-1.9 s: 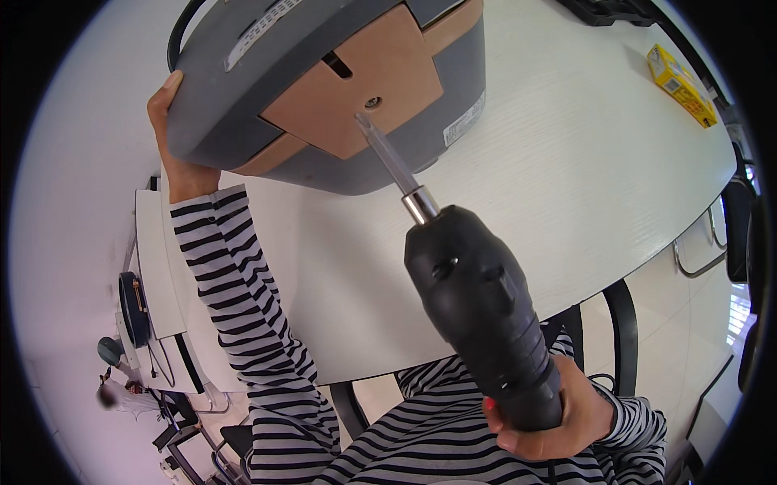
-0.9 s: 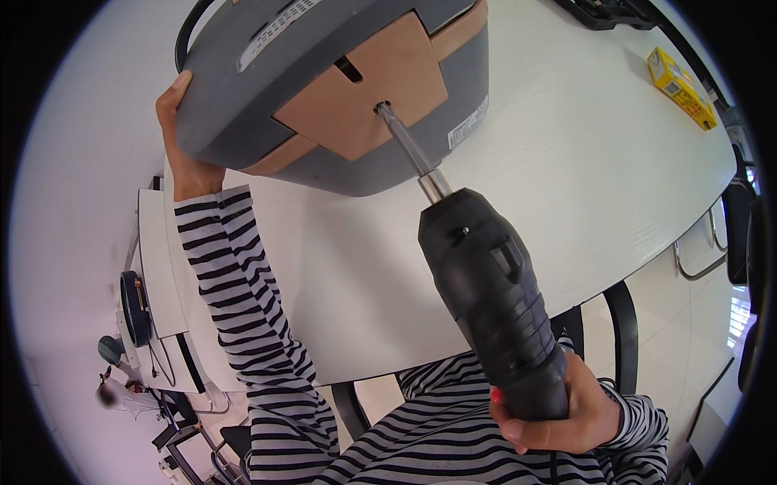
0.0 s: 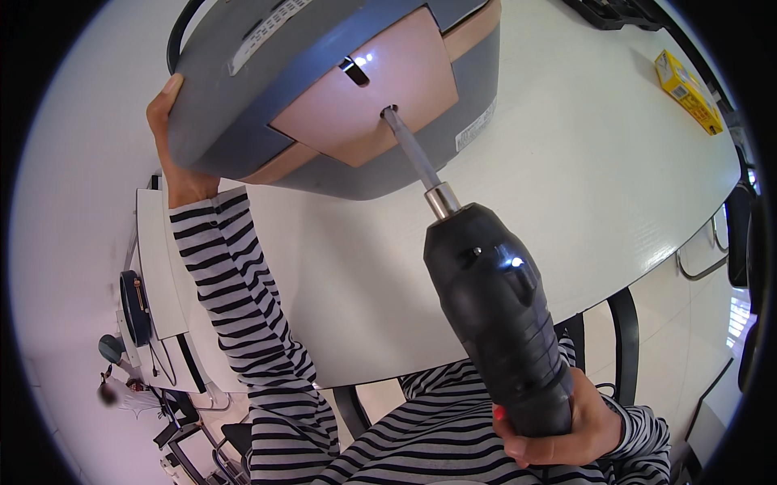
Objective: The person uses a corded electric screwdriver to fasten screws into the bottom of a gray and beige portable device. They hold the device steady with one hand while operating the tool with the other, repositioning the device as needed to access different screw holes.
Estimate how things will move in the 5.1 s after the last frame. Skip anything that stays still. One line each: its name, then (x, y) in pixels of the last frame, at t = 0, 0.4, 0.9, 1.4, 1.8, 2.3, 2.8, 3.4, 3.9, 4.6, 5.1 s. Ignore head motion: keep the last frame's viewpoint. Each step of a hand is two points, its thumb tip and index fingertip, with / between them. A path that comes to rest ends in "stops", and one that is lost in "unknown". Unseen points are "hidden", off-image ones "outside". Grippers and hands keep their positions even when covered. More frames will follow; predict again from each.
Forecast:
gray and beige rice cooker: (336, 89) (336, 90) (336, 90) (338, 89) (340, 89) (342, 90) (344, 89) (352, 86) (356, 87) (357, 89) (363, 89)
black electric screwdriver: (494, 303) (494, 305) (496, 306) (496, 308) (499, 309) (501, 308) (515, 301) (543, 305) (542, 312) (543, 317) (548, 321)
left hand: (168, 87)/(194, 71) (172, 108)/(178, 84) (167, 101)/(181, 78) (169, 97)/(179, 76) (198, 102)/(193, 73) (187, 111)/(182, 82) (165, 89)/(198, 75) (165, 90)/(203, 80) (161, 97)/(196, 77) (178, 118)/(175, 83) (168, 110)/(180, 83)
right hand: (508, 459)/(501, 408) (506, 461)/(497, 409) (509, 462)/(496, 408) (511, 462)/(498, 407) (512, 466)/(497, 412) (515, 463)/(501, 408) (526, 453)/(522, 405) (546, 465)/(548, 394) (542, 472)/(543, 404) (543, 477)/(541, 415) (542, 481)/(542, 413)

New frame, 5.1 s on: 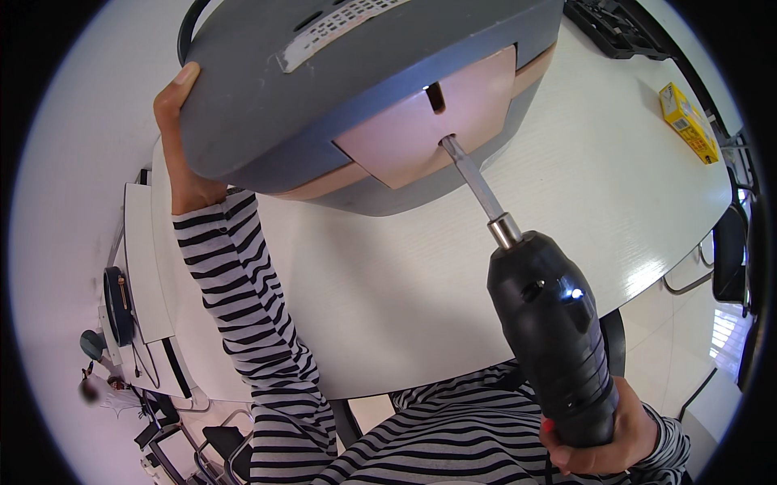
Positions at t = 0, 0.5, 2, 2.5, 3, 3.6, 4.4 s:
gray and beige rice cooker: (382, 97) (377, 100) (358, 92) (352, 89) (351, 103) (341, 105) (344, 102)
black electric screwdriver: (551, 326) (545, 325) (528, 324) (525, 320) (533, 326) (523, 327) (524, 325)
left hand: (181, 96)/(196, 69) (209, 101)/(201, 73) (189, 51)/(239, 48) (186, 52)/(236, 52) (222, 82)/(197, 50) (206, 82)/(186, 54) (213, 86)/(189, 53)
right hand: (551, 469)/(547, 409) (550, 463)/(544, 413) (542, 460)/(537, 416) (543, 456)/(537, 413) (557, 458)/(552, 425) (541, 447)/(551, 374) (547, 446)/(542, 408)

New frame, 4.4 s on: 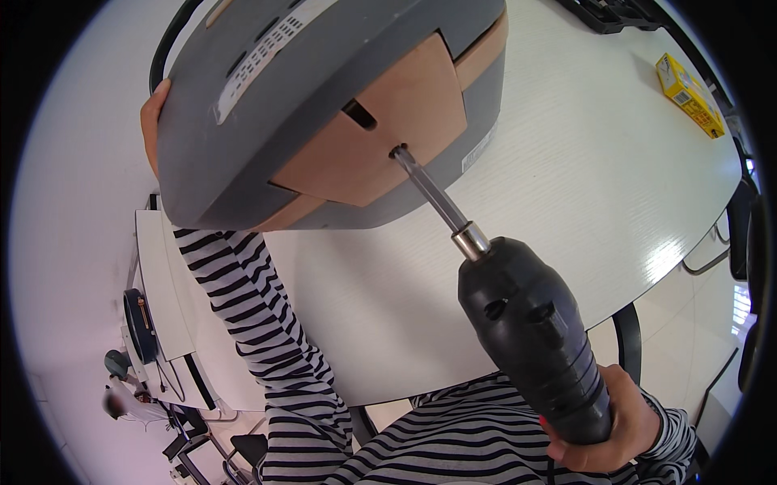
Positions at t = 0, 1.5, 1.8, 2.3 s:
gray and beige rice cooker: (330, 115) (345, 108) stops
left hand: (200, 116)/(174, 87) (214, 128)/(181, 81) (212, 120)/(183, 80) (212, 110)/(183, 76)
right hand: (553, 455)/(549, 415) (555, 457)/(551, 411) (554, 456)/(553, 406) (554, 461)/(563, 384)

